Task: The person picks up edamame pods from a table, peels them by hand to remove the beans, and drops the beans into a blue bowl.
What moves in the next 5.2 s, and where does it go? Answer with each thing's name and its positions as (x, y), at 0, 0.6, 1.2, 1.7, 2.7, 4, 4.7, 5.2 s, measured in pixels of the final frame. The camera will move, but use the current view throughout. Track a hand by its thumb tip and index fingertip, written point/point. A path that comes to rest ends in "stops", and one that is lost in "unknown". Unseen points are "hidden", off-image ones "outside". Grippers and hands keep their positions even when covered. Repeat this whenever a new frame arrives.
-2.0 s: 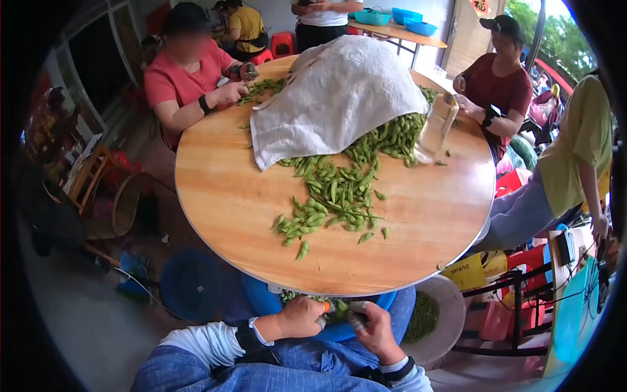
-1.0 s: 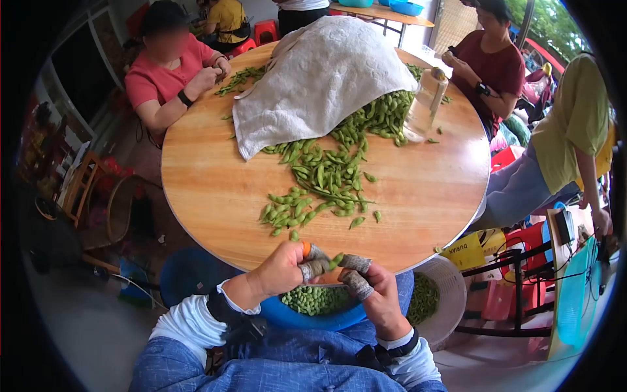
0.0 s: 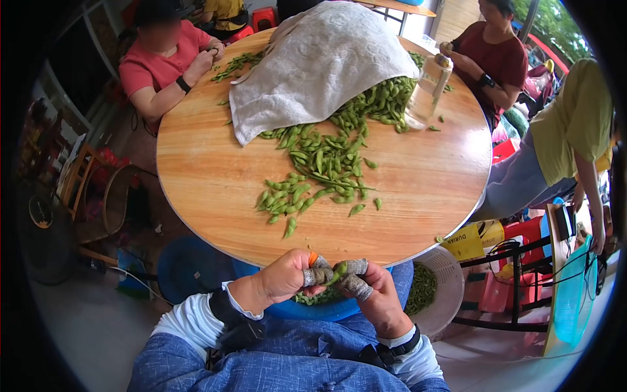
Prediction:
handful of green edamame pods: (339, 270) (344, 264) (335, 266) (325, 271) (333, 277) (316, 278) (325, 279) (326, 279)
left hand: (330, 275)/(327, 281) (326, 280)/(328, 265) (321, 267)/(330, 271) (318, 274)/(327, 276) (324, 282)/(328, 276) (318, 286)/(320, 278) (305, 290)/(311, 274) (311, 290)/(321, 270)
right hand: (347, 283)/(339, 268) (346, 275)/(342, 263) (341, 276)/(336, 264) (334, 284)/(333, 271) (340, 283)/(334, 276) (333, 288)/(327, 278) (332, 284)/(328, 273) (336, 285)/(331, 272)

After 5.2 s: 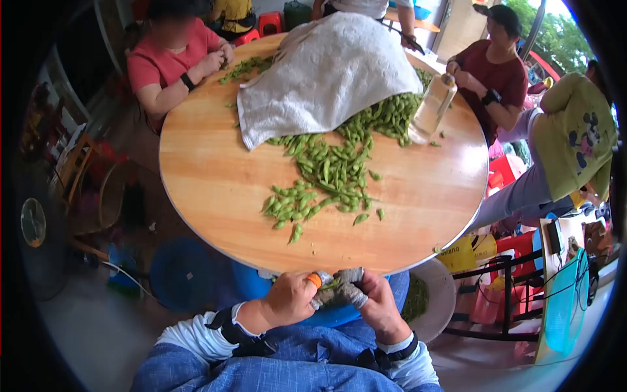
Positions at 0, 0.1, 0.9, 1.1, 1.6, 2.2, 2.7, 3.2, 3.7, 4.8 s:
handful of green edamame pods: (332, 284) (329, 285) (329, 287) (328, 290) (332, 289) (321, 289) (315, 280) stops
left hand: (317, 295)/(328, 275) (317, 296)/(327, 277) (316, 296)/(330, 278) (316, 299)/(328, 279) (312, 300)/(317, 287) (331, 299)/(333, 291) (319, 286)/(325, 284) (328, 289)/(330, 284) (325, 289)/(322, 290) (326, 291)/(327, 287)
right hand: (344, 290)/(338, 278) (341, 291)/(336, 279) (343, 293)/(337, 280) (343, 295)/(337, 281) (343, 294)/(338, 287) (342, 291)/(333, 283) (341, 287)/(340, 271) (333, 293)/(328, 279) (335, 298)/(336, 286) (331, 296)/(329, 288)

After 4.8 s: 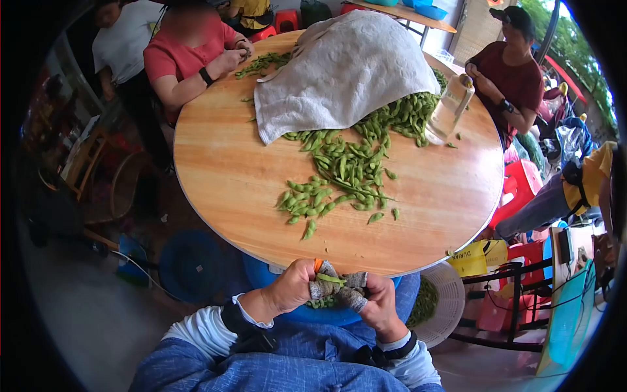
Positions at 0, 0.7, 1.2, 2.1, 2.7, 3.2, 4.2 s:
handful of green edamame pods: (330, 279) (329, 291) (337, 286) (335, 295) hidden hidden hidden
left hand: (337, 289)/(339, 285) (333, 298)/(334, 287) (334, 304)/(332, 298) (324, 302)/(339, 290) (313, 306)/(323, 290) (318, 264)/(326, 258) (333, 277)/(330, 260)
right hand: (342, 294)/(340, 287) (347, 287)/(340, 283) (342, 299)/(340, 295) (339, 301)/(341, 291) (453, 313)/(452, 313) (426, 307)/(426, 306) (338, 278)/(337, 264)

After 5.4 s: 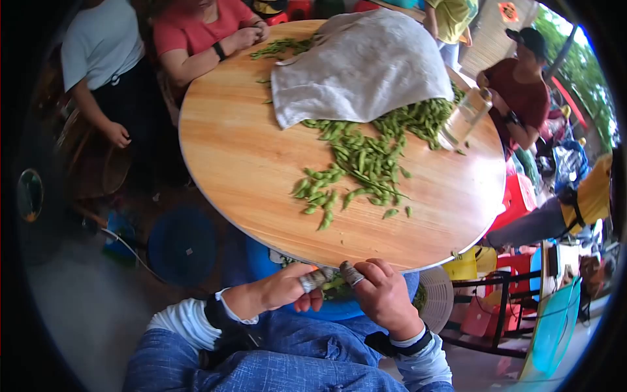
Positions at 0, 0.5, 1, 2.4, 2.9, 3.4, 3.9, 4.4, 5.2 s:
handful of green edamame pods: (333, 282) (351, 284) (351, 288) (344, 286) (365, 280) (360, 276) (351, 275) (339, 292) (435, 298)
left hand: (323, 277)/(328, 291) (344, 293)/(357, 286) (350, 299)/(361, 292) (330, 284)/(338, 275) (348, 292)/(356, 287) (330, 290)/(347, 270) (340, 287)/(348, 281) (330, 297)/(335, 301) (350, 225)/(366, 215)
right hand: (360, 289)/(348, 269) (363, 292)/(354, 279) (364, 295)/(354, 283) (350, 304)/(356, 296) (371, 288)/(363, 277) (363, 288)/(354, 279) (352, 289)/(351, 280) (342, 300)/(341, 288) (434, 308)/(434, 303)

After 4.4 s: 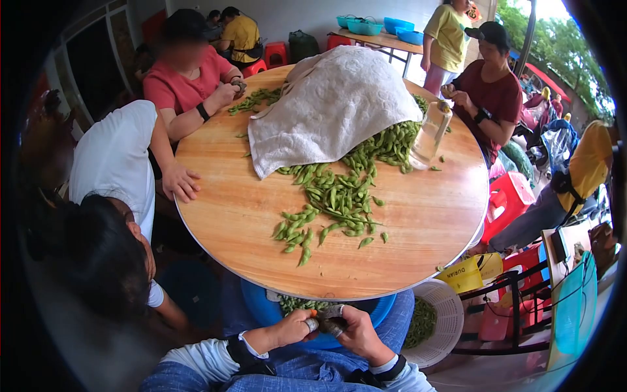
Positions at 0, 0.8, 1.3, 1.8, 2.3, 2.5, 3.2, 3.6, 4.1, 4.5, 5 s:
handful of green edamame pods: (324, 319) (431, 314) hidden hidden hidden hidden hidden hidden hidden hidden hidden
handful of green edamame pods: hidden hidden (318, 250) (340, 290) (338, 293) (335, 293) (332, 303) (328, 304) (326, 303) stops
left hand: (318, 325)/(323, 328) (321, 257)/(334, 247) (328, 255)/(333, 251) (336, 295)/(338, 276) (335, 304)/(339, 286) (326, 305)/(331, 284) (319, 311)/(326, 300) (313, 314)/(327, 296) (327, 309)/(327, 301) (315, 313)/(321, 301) (313, 311)/(321, 299)
right hand: (326, 325)/(323, 315) (432, 323)/(431, 319) (362, 297)/(359, 286) (347, 301)/(343, 296) (342, 302)/(338, 296) (341, 301)/(337, 292) (339, 309)/(334, 298) (336, 311)/(330, 303) (336, 311)/(332, 306) (331, 313)/(325, 304) (330, 312)/(323, 303)

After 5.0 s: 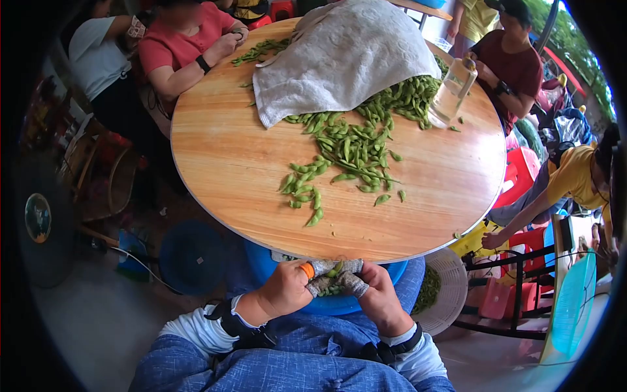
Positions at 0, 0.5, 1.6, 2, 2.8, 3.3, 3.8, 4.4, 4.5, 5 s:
handful of green edamame pods: (334, 271) (337, 271) (330, 278) (332, 284) (340, 278) (412, 273) hidden hidden hidden hidden
small green edamame pod: hidden hidden hidden hidden hidden (327, 283) (337, 293) (339, 294) (335, 290) hidden
left hand: (324, 277)/(333, 263) (329, 280)/(336, 266) (323, 276)/(331, 277) (329, 282)/(334, 280) (342, 288)/(346, 280) (328, 283)/(335, 279) (330, 299)/(335, 295) (328, 299)/(339, 287) (332, 294)/(341, 276) (327, 299)/(336, 285)
right hand: (343, 279)/(335, 269) (343, 279)/(337, 267) (336, 293)/(333, 284) (340, 291)/(335, 283) (348, 286)/(346, 276) (411, 277)/(412, 271) (347, 301)/(344, 293) (345, 294)/(340, 292) (340, 295)/(340, 289) (423, 282)/(423, 277)

